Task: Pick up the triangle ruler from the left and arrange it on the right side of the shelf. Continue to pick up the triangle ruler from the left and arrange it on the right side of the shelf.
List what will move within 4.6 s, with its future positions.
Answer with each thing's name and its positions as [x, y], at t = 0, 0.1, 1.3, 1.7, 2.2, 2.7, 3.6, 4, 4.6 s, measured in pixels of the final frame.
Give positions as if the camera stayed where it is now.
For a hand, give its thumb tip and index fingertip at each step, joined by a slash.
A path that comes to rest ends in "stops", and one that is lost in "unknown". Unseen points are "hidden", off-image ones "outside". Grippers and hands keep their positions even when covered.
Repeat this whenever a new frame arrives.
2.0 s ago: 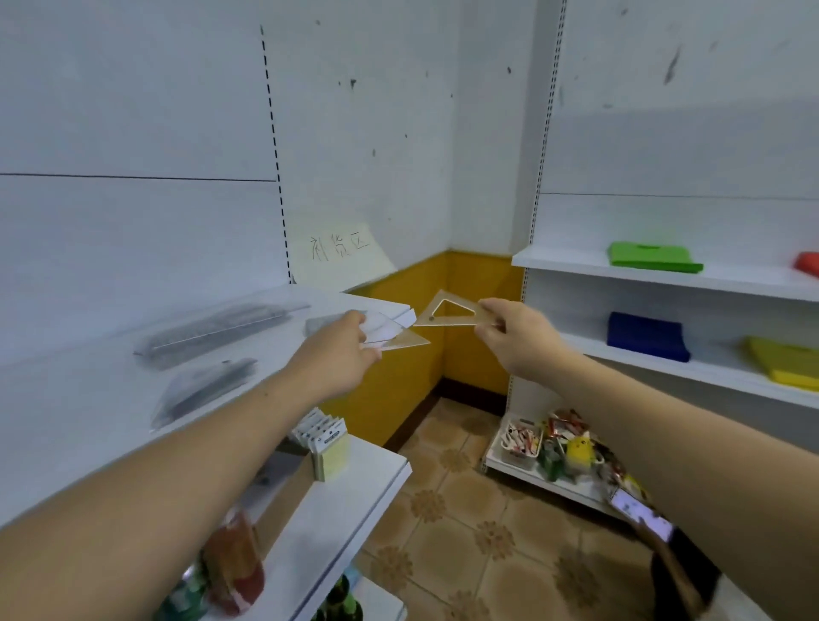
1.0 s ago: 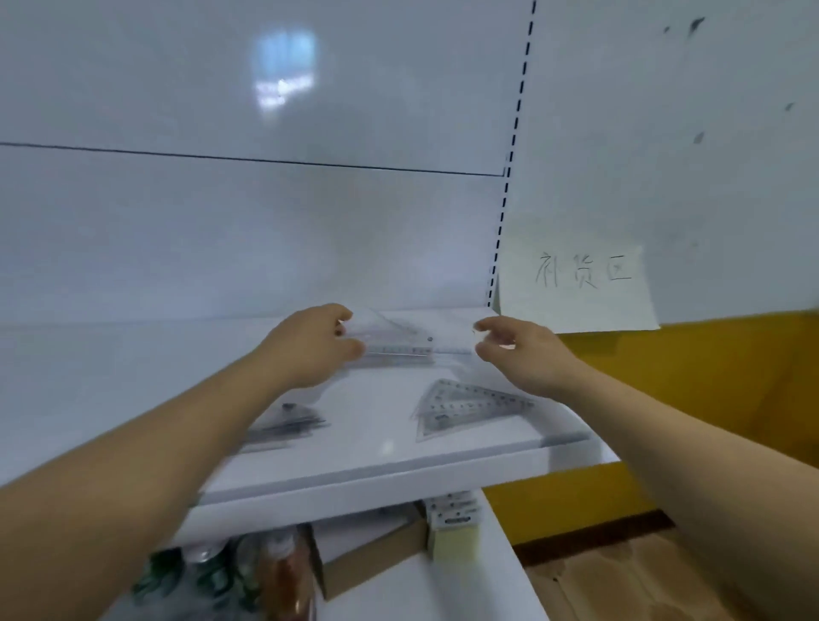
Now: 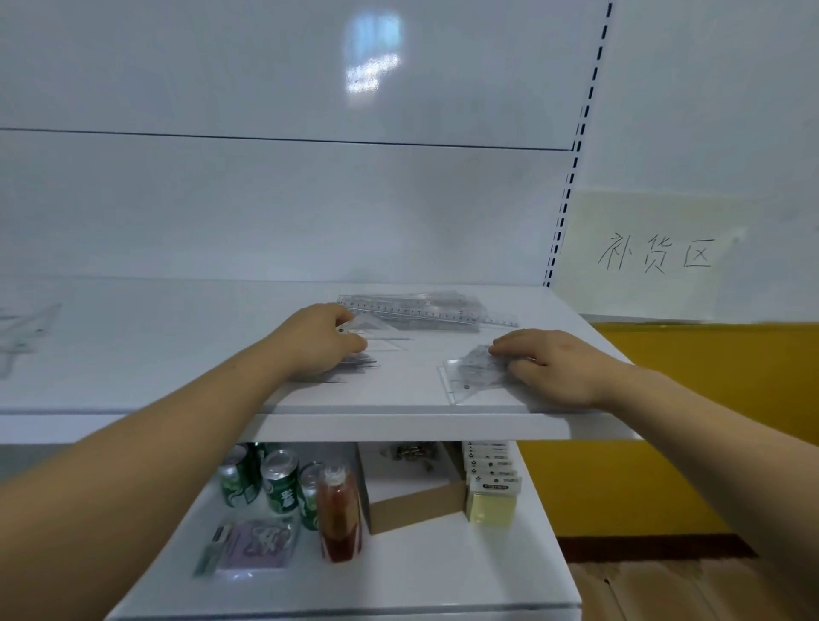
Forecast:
clear wide triangle ruler: [370, 333] [372, 328] [324, 355] [340, 351] [340, 351] [340, 351] hidden hidden hidden
clear narrow triangle ruler: [471, 373] [471, 373] [459, 368] [464, 368] [499, 364] [499, 366] hidden hidden hidden
left hand: [364, 338]/[355, 318] [364, 331]/[353, 304] [319, 368]/[321, 335] [374, 352]/[359, 313] [481, 371]/[474, 341] [459, 355]/[446, 318] outside outside outside
right hand: [504, 357]/[486, 339] [489, 372]/[480, 339] [475, 369]/[470, 338] [475, 369]/[472, 338] [512, 378]/[513, 344] [503, 343]/[500, 309] outside outside outside

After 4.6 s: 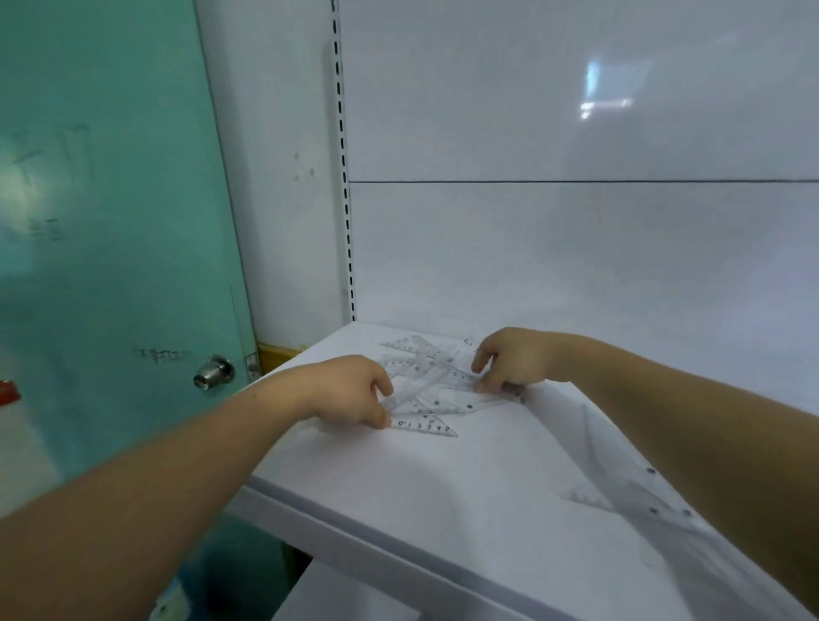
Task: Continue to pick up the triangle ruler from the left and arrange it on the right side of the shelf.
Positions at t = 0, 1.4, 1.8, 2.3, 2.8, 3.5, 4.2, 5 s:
clear faintly marked triangle ruler: hidden [439, 370] [514, 365] outside hidden hidden hidden hidden
clear narrow triangle ruler with black numbers: [458, 376] [524, 354] [632, 360] hidden hidden hidden hidden hidden
left hand: [389, 414]/[394, 391] [409, 367]/[409, 378] [474, 358]/[496, 347] outside unknown
right hand: [489, 388]/[480, 376] [542, 384]/[557, 339] [667, 403]/[686, 346] unknown

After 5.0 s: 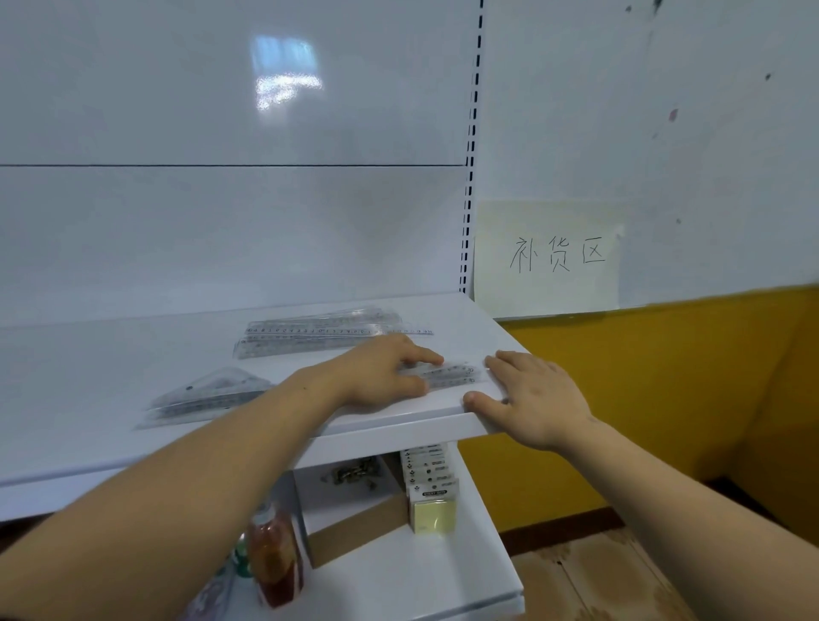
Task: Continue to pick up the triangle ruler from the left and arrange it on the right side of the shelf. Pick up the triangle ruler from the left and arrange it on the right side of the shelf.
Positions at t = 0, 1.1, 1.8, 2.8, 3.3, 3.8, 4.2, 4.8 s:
left hand: [429, 383]/[443, 356] outside outside outside outside outside outside outside
right hand: [462, 388]/[481, 358] [6, 351]/[74, 306] outside outside outside outside outside outside/[87, 431]

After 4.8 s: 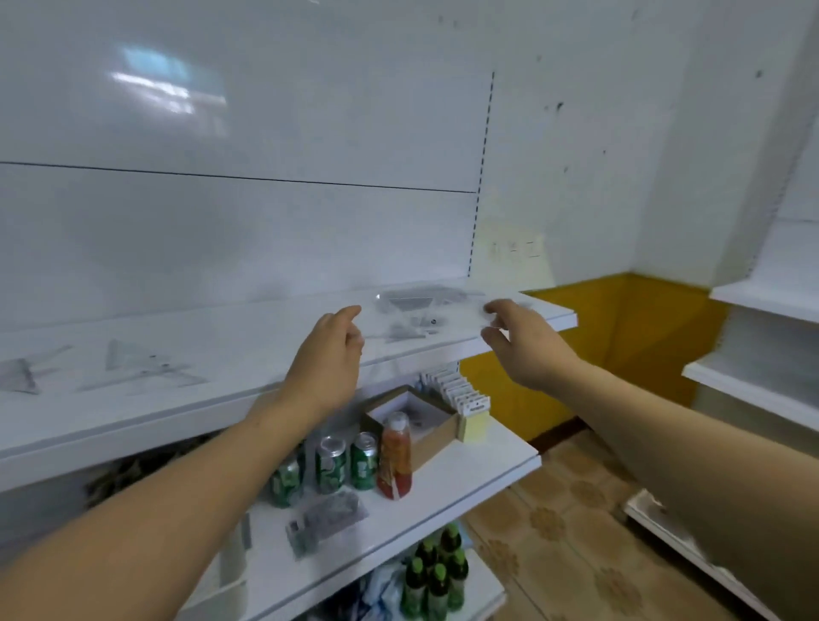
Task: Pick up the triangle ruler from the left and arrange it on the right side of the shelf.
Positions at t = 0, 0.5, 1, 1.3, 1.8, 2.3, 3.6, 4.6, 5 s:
clear wide triangle ruler: [376, 327] [443, 306] [429, 304] [421, 314] [424, 318] [422, 318] hidden hidden hidden
clear narrow triangle ruler: [456, 320] [515, 304] [497, 308] [495, 310] [496, 309] [500, 313] hidden hidden hidden
left hand: [355, 328]/[358, 300] [425, 302]/[422, 289] [415, 300]/[411, 289] [406, 310]/[395, 300] [416, 320]/[404, 311] [415, 324]/[392, 309] outside outside outside
right hand: [484, 323]/[484, 302] [543, 310]/[543, 297] [518, 302]/[512, 294] [513, 303]/[504, 295] [494, 313]/[481, 296] [487, 297]/[474, 278] outside outside outside

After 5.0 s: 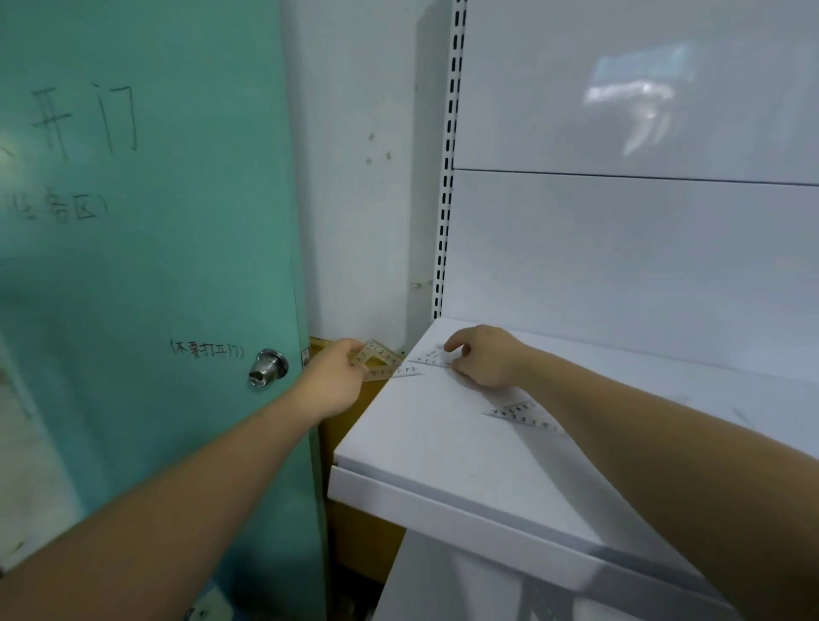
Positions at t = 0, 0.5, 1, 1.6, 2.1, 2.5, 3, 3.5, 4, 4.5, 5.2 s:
clear wide triangle ruler with black numbers: [381, 362] [350, 360] [376, 364] [356, 396] [534, 487] outside outside outside outside outside hidden
clear narrow triangle ruler with black numbers: [436, 357] [415, 370] [431, 387] [404, 489] [702, 537] outside hidden hidden hidden hidden hidden
left hand: [364, 367]/[362, 340] [345, 370]/[339, 342] [373, 378]/[365, 345] [352, 405]/[351, 380] [511, 498]/[468, 409] outside outside outside outside outside outside
right hand: [456, 357]/[446, 345] [417, 378]/[422, 359] [436, 385]/[447, 378] [400, 502]/[398, 451] [694, 528]/[649, 421] outside unknown

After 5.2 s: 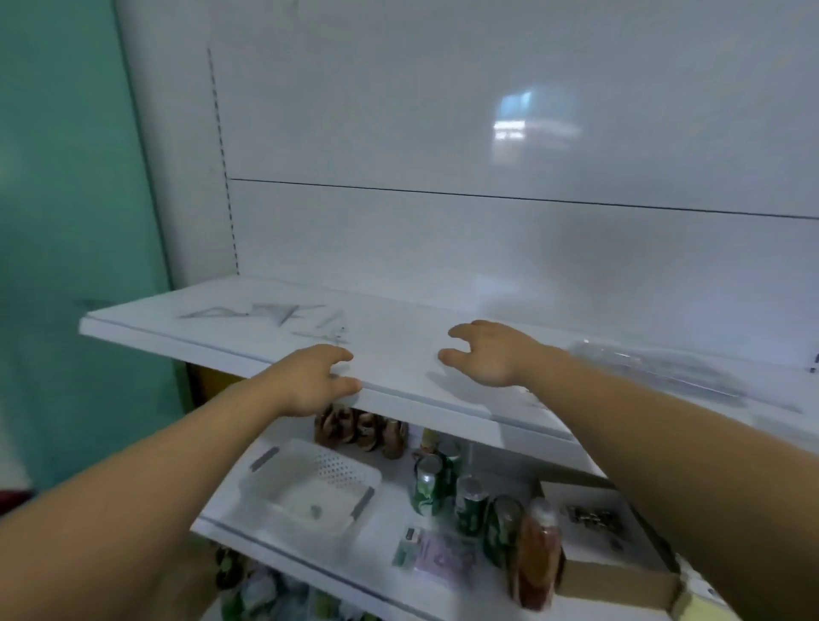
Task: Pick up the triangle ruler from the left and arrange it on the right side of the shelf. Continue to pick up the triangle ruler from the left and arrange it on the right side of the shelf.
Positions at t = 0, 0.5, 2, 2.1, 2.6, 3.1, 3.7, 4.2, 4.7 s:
clear wide triangle ruler with black numbers: [215, 312] [215, 312] [175, 318] [173, 311] [232, 310] [370, 340] [585, 389] [582, 388] [561, 387]
clear faintly marked triangle ruler: hidden hidden [231, 296] [237, 284] [277, 297] [443, 340] [729, 418] [643, 365] [581, 382]
left hand: [364, 379]/[354, 349] [203, 333]/[199, 315] [157, 322]/[167, 295] [156, 316]/[163, 283] [212, 317]/[220, 282] [352, 351]/[363, 304] [578, 402]/[568, 346] [575, 392]/[565, 368] [559, 394]/[551, 357]
right hand: [437, 349]/[448, 326] [268, 324]/[292, 309] [233, 309]/[239, 300] [234, 301]/[240, 296] [262, 302]/[292, 299] [414, 356]/[465, 337] [718, 456]/[750, 395] [630, 393]/[649, 353] [580, 386]/[583, 372]

